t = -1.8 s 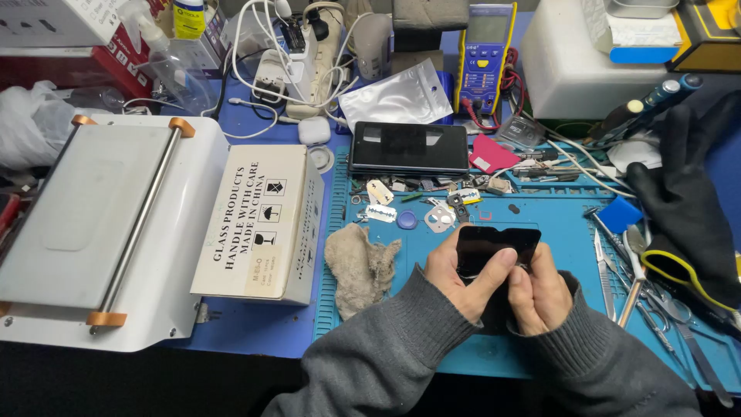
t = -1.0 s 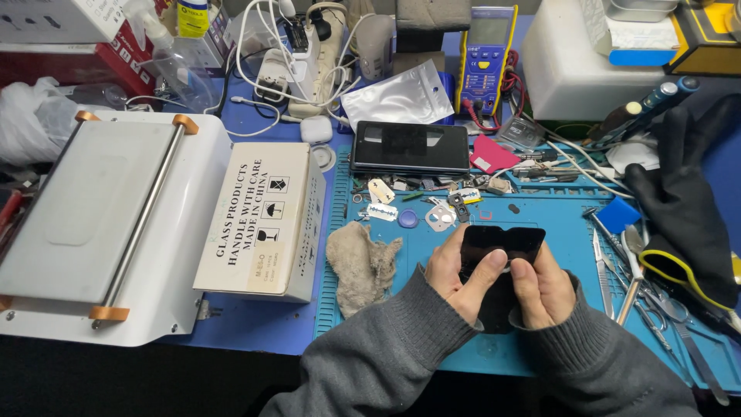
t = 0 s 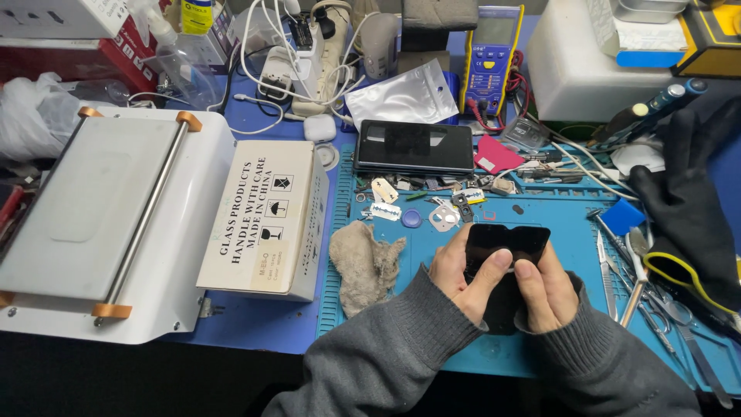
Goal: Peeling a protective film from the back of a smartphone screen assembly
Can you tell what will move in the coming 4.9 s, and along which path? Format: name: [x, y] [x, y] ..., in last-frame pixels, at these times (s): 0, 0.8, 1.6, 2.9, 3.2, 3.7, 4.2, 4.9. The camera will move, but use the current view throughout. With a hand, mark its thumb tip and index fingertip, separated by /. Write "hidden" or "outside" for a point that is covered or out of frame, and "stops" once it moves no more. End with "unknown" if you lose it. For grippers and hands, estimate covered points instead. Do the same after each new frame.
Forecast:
right hand: [524, 259]/[500, 236] [528, 257]/[509, 233] [540, 255]/[527, 275] [534, 260]/[519, 270] [541, 259]/[520, 280] [533, 268]/[518, 277] [530, 264]/[521, 283] [532, 275]/[513, 272]

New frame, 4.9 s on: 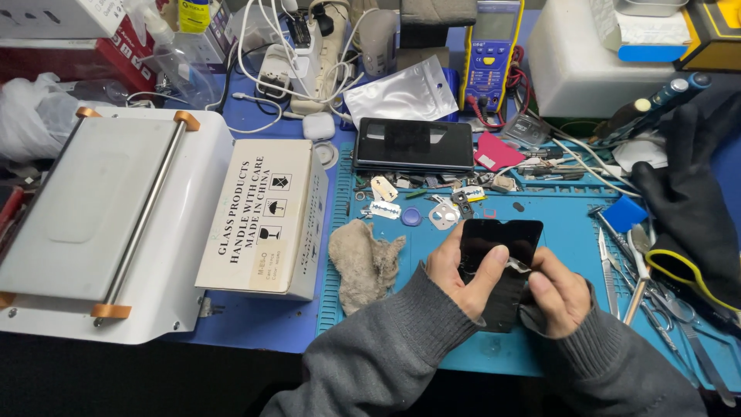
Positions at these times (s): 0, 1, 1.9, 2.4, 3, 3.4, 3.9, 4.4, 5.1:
crumpled clear protective film: [516, 266] [496, 271] [504, 270] [507, 273] [500, 266] [510, 276] [508, 275] [502, 271] [500, 275]
left hand: [500, 248]/[499, 240] [512, 272]/[509, 248] [510, 269]/[504, 260] [502, 259]/[502, 249] [508, 263]/[503, 251] [509, 265]/[505, 254] [506, 254]/[500, 250] [503, 269]/[505, 246] [508, 275]/[507, 250]
right hand: [532, 274]/[513, 271] [518, 252]/[500, 264] [537, 264]/[509, 248] [510, 262]/[498, 266] [515, 259]/[499, 264] [526, 269]/[503, 244] [516, 265]/[497, 252] [522, 265]/[507, 252] [531, 270]/[512, 242]

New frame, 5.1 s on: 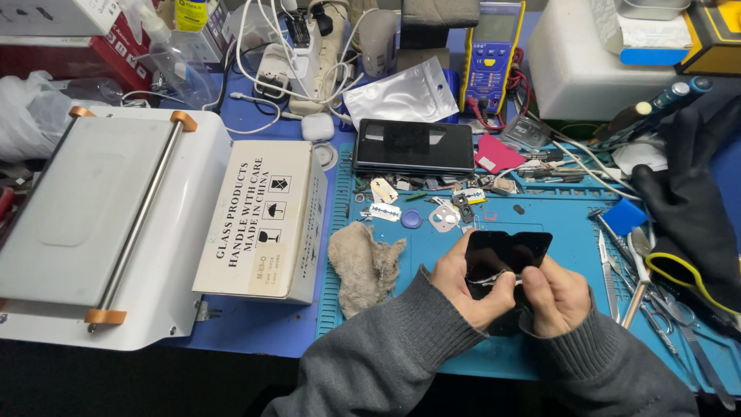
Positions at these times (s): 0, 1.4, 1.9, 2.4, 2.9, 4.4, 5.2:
left hand: [511, 277]/[509, 252] [514, 273]/[508, 253] [518, 270]/[512, 251] [512, 270]/[502, 266] stops
right hand: [533, 271]/[513, 244] [530, 275]/[506, 249] [530, 278]/[521, 237] [529, 276]/[515, 281] [530, 272]/[517, 287] [532, 272]/[521, 291] [530, 275]/[527, 285]

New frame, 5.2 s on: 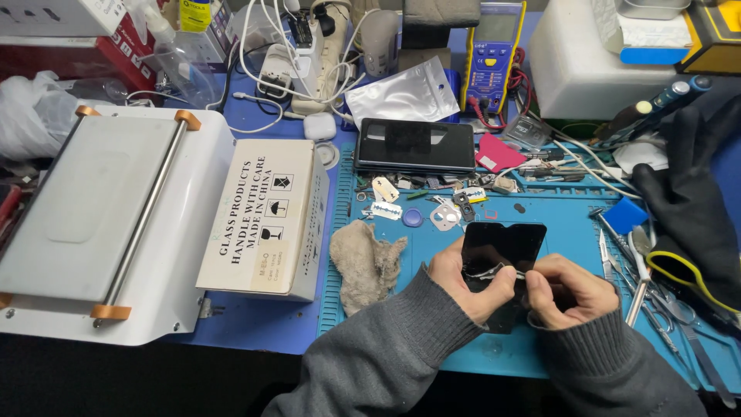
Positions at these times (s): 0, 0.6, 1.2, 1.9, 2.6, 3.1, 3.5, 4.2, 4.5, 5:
left hand: [512, 272]/[501, 266] [511, 272]/[502, 268] [511, 273]/[503, 264] [521, 274]/[511, 269] [522, 269]/[516, 263] [514, 279]/[507, 273] [527, 273]/[517, 263] [527, 278]/[515, 262] [515, 282]/[509, 266] [519, 270]/[513, 254]
right hand: [531, 273]/[529, 284] [528, 275]/[524, 287] [540, 270]/[534, 284] [527, 281]/[521, 286] [528, 280]/[524, 288] [529, 275]/[524, 291] [528, 284]/[529, 298] [530, 287]/[530, 297] [514, 297]/[511, 276] [526, 289]/[518, 288]

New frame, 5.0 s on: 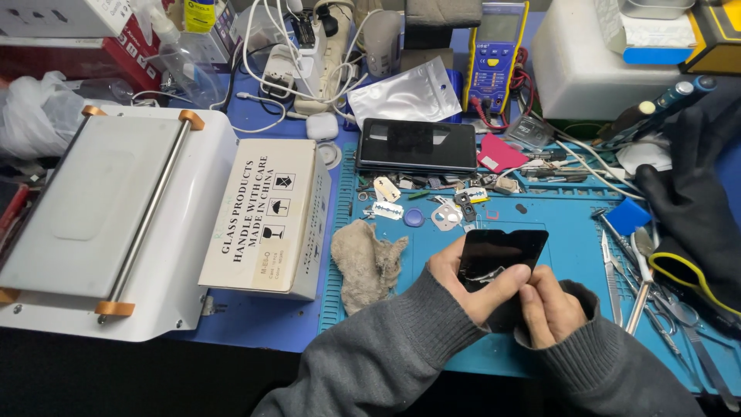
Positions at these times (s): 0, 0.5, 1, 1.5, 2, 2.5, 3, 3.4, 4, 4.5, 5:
crumpled clear protective film: [493, 275] [494, 275] [495, 275] [480, 278] [505, 276] [504, 275] [496, 273] [508, 279] [481, 276] [495, 276] [509, 285]
left hand: [521, 270]/[515, 254] [513, 278]/[507, 276] [516, 279]/[510, 270] [503, 267]/[497, 251] [506, 267]/[503, 255] [501, 255]/[500, 240] [497, 272]/[500, 245] [503, 269]/[496, 243] [505, 261]/[498, 234] [496, 281]/[500, 251] [503, 276]/[506, 250]
right hand: [528, 289]/[521, 289] [527, 284]/[529, 303] [534, 289]/[517, 296] [518, 276]/[507, 246] [528, 269]/[506, 251] [504, 270]/[491, 242] [515, 269]/[500, 236] [511, 284]/[499, 239] [511, 279]/[503, 231] [518, 274]/[502, 239] [521, 289]/[508, 246]

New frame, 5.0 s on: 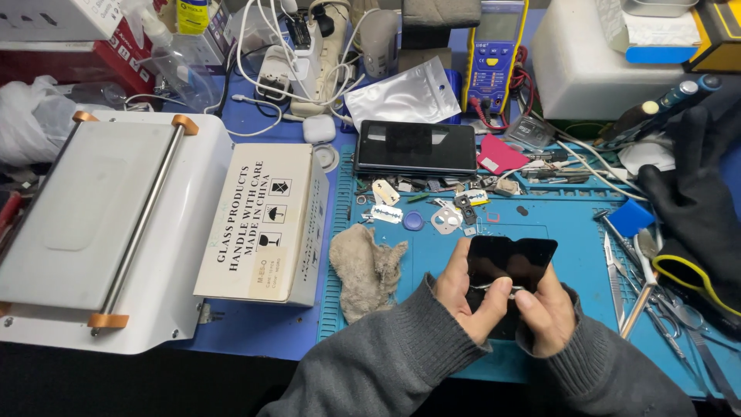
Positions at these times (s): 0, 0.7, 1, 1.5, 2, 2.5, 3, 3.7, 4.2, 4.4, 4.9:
crumpled clear protective film: [509, 288] [512, 288] [492, 286] [514, 292] [492, 284] [506, 287] [488, 285] [507, 293] stops
left hand: [504, 281]/[506, 254] [505, 274]/[498, 255] [499, 286]/[489, 253] [508, 280]/[494, 259] [492, 287]/[497, 253] [503, 281]/[504, 250] [511, 278]/[508, 257] [500, 269]/[503, 247] stops
right hand: [522, 292]/[509, 248] [515, 290]/[507, 238] [517, 280]/[507, 246] [515, 293]/[508, 243] [513, 281]/[501, 242] [530, 287]/[512, 257] [524, 290]/[520, 242] [526, 291]/[511, 254] [520, 285]/[509, 243] [520, 303]/[520, 270] [523, 288]/[511, 245]

